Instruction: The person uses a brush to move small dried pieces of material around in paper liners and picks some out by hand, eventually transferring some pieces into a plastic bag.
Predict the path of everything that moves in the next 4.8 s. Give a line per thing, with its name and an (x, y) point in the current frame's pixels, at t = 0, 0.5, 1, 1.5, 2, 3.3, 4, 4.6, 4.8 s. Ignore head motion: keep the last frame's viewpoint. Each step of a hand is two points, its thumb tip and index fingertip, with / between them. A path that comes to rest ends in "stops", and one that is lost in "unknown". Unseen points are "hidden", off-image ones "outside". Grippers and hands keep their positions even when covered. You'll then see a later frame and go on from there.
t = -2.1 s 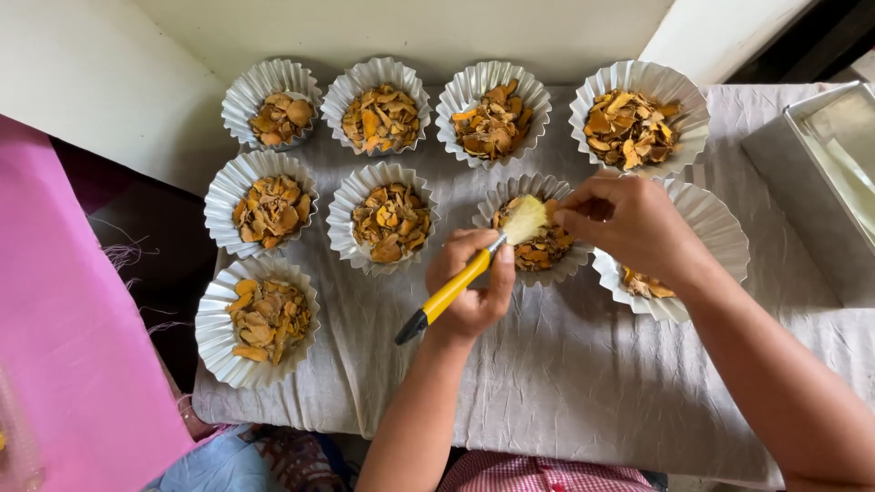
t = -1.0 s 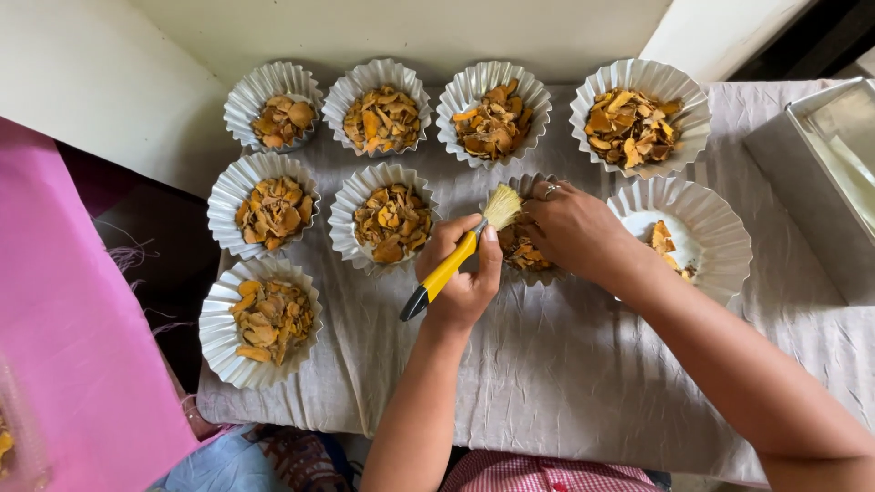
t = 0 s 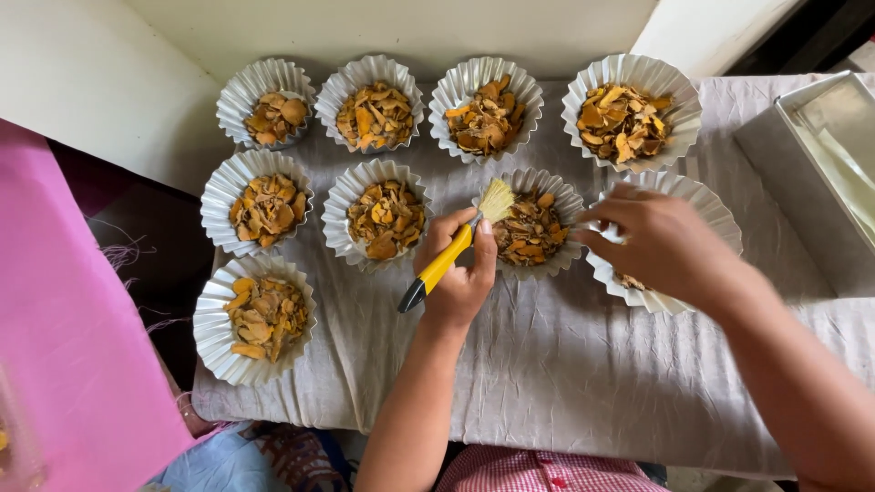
yellow-handled brush: (455, 247) (459, 247) (448, 238) (446, 238) (451, 241) (446, 240) (450, 243) (450, 236) (457, 230)
right hand: (576, 240)/(574, 222) (526, 218)/(538, 212) (590, 220)/(588, 232) (552, 225)/(554, 219) (520, 230)/(531, 222) (536, 254)/(545, 243) (551, 224)/(547, 228) (643, 245)/(654, 204) (545, 249)/(556, 225)

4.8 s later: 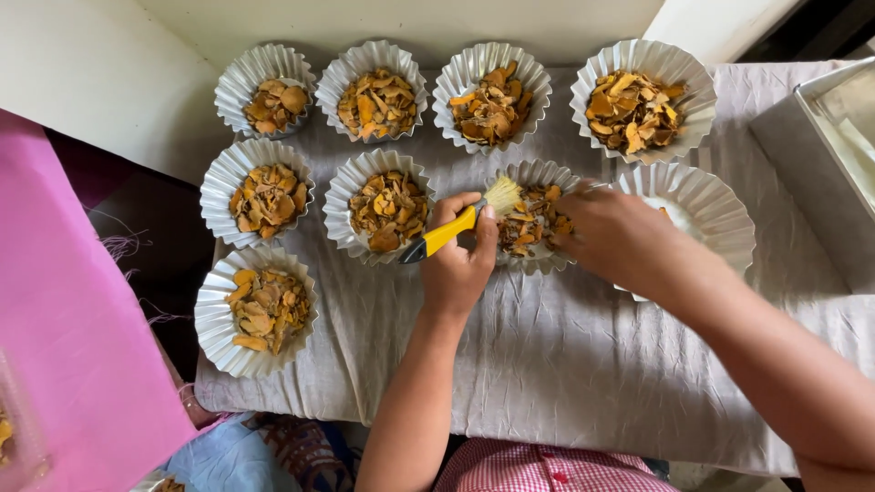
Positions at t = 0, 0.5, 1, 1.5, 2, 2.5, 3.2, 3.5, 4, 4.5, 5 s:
right hand: (551, 243)/(563, 218) (532, 243)/(536, 208) (538, 232)/(534, 209) (540, 224)/(533, 206) (555, 199)/(552, 184) (669, 244)/(660, 214) (522, 236)/(521, 228) (542, 232)/(538, 221) (642, 229)/(635, 221) (573, 252)/(567, 240) (530, 252)/(527, 203)

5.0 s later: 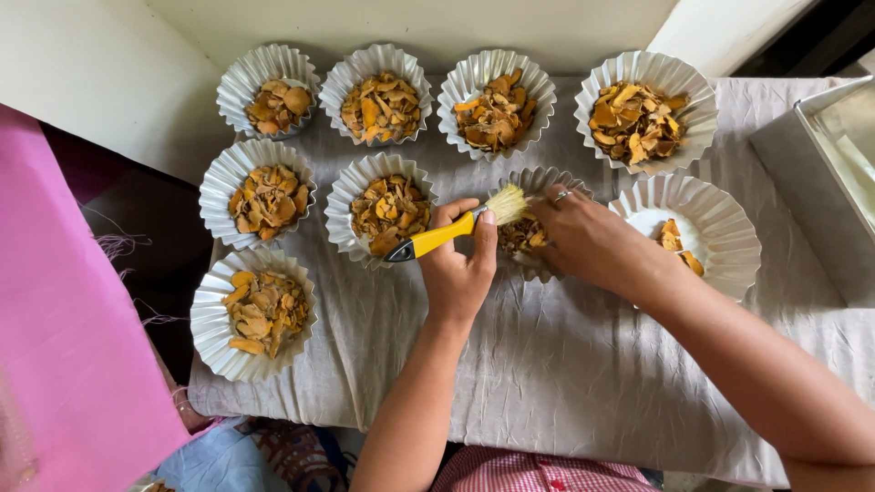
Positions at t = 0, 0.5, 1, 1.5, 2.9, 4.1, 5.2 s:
yellow-handled brush: (458, 227) (453, 228) (453, 238) (460, 239) (455, 227) (461, 226) (525, 244)
left hand: (489, 215)/(477, 202) (483, 215)/(472, 203) (490, 227)/(480, 213) (496, 230)/(486, 217) (489, 215)/(472, 200) (498, 221)/(493, 209) (545, 243)/(540, 236)
right hand: (530, 259)/(527, 211) (527, 228)/(525, 222) (578, 212)/(567, 200) (663, 258)/(640, 241) (522, 239)/(518, 234) (561, 204)/(557, 197) (674, 254)/(668, 243)

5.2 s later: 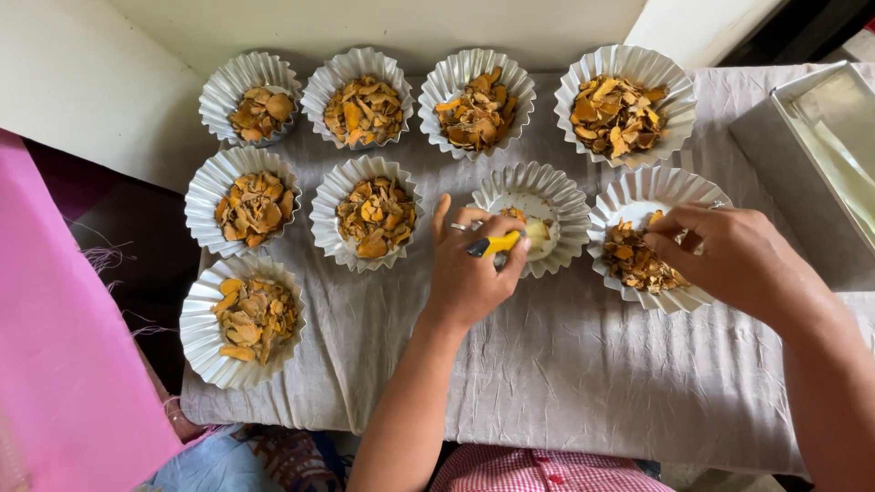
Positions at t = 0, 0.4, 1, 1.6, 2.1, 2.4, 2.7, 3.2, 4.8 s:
yellow-handled brush: (506, 242) (456, 228) (444, 226) (438, 232) (432, 230) (447, 229) (439, 227) (435, 225) (425, 231)
left hand: (525, 240)/(520, 233) (484, 220)/(474, 208) (472, 214)/(457, 199) (469, 216)/(455, 200) (467, 221)/(460, 208) (480, 220)/(470, 207) (472, 215)/(461, 201) (472, 214)/(455, 197) (456, 218)/(446, 206)
right hand: (653, 245)/(648, 235) (640, 233)/(638, 208) (502, 238)/(513, 204) (512, 228)/(508, 219) (609, 220)/(603, 210) (663, 240)/(669, 216) (534, 245)/(525, 208) (499, 244)/(504, 222) (519, 289)/(506, 268)

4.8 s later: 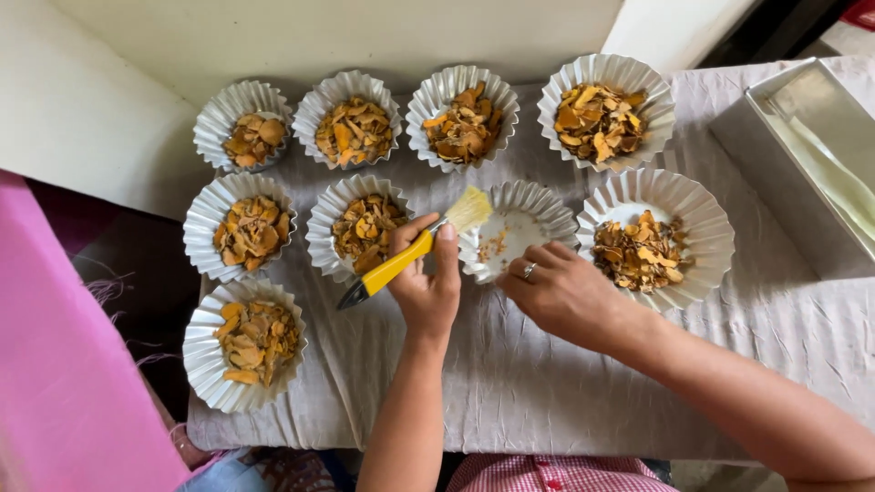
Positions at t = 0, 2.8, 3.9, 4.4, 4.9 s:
yellow-handled brush: (416, 249) (311, 172) (345, 192) stops
small fluted metal cup: (517, 234) (847, 382) outside stops
large fluted metal cup: (655, 241) (655, 241) (523, 248) (503, 245) (498, 242)
left hand: (446, 233)/(436, 222) (327, 201)/(323, 225) (534, 324)/(517, 305) (524, 313)/(497, 310) (530, 313)/(508, 305)
right hand: (513, 298)/(499, 278) (824, 387)/(818, 359) (761, 344)/(812, 292) unknown

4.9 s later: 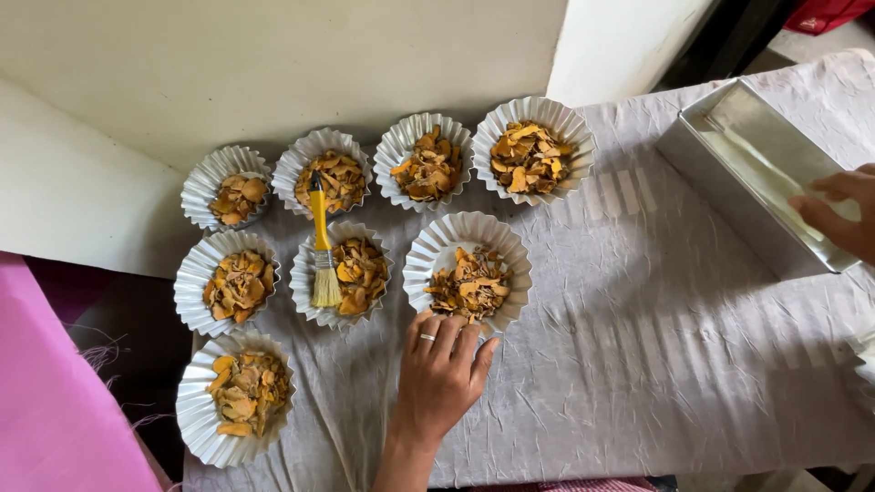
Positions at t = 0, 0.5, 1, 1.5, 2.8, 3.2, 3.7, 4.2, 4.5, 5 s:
small clear plastic bag: (793, 175) (593, 250) (595, 299) (582, 274) (587, 257) (557, 249) (555, 241) (549, 243) (541, 248) (531, 253)
handful of dried orange slices: (469, 284) (469, 284) (469, 284) (469, 284) (469, 284) (456, 280) (470, 268) (436, 265) (434, 258) (437, 255)
left hand: (498, 338)/(476, 332) (537, 275)/(546, 260) (558, 297)/(556, 265) (552, 313)/(564, 293) (484, 268)/(484, 241) (466, 314)/(467, 251) (474, 292)/(480, 272) (478, 276)/(470, 243) (488, 270)/(470, 225) (472, 287)/(472, 220)
right hand: (793, 203)/(811, 182) (658, 256)/(643, 266) (548, 386)/(635, 221) (545, 301)/(603, 227) (545, 294)/(564, 226) (525, 295)/(521, 222) (524, 284)/(518, 211) (516, 288)/(511, 212) (504, 290)/(500, 216) (501, 300)/(499, 220)

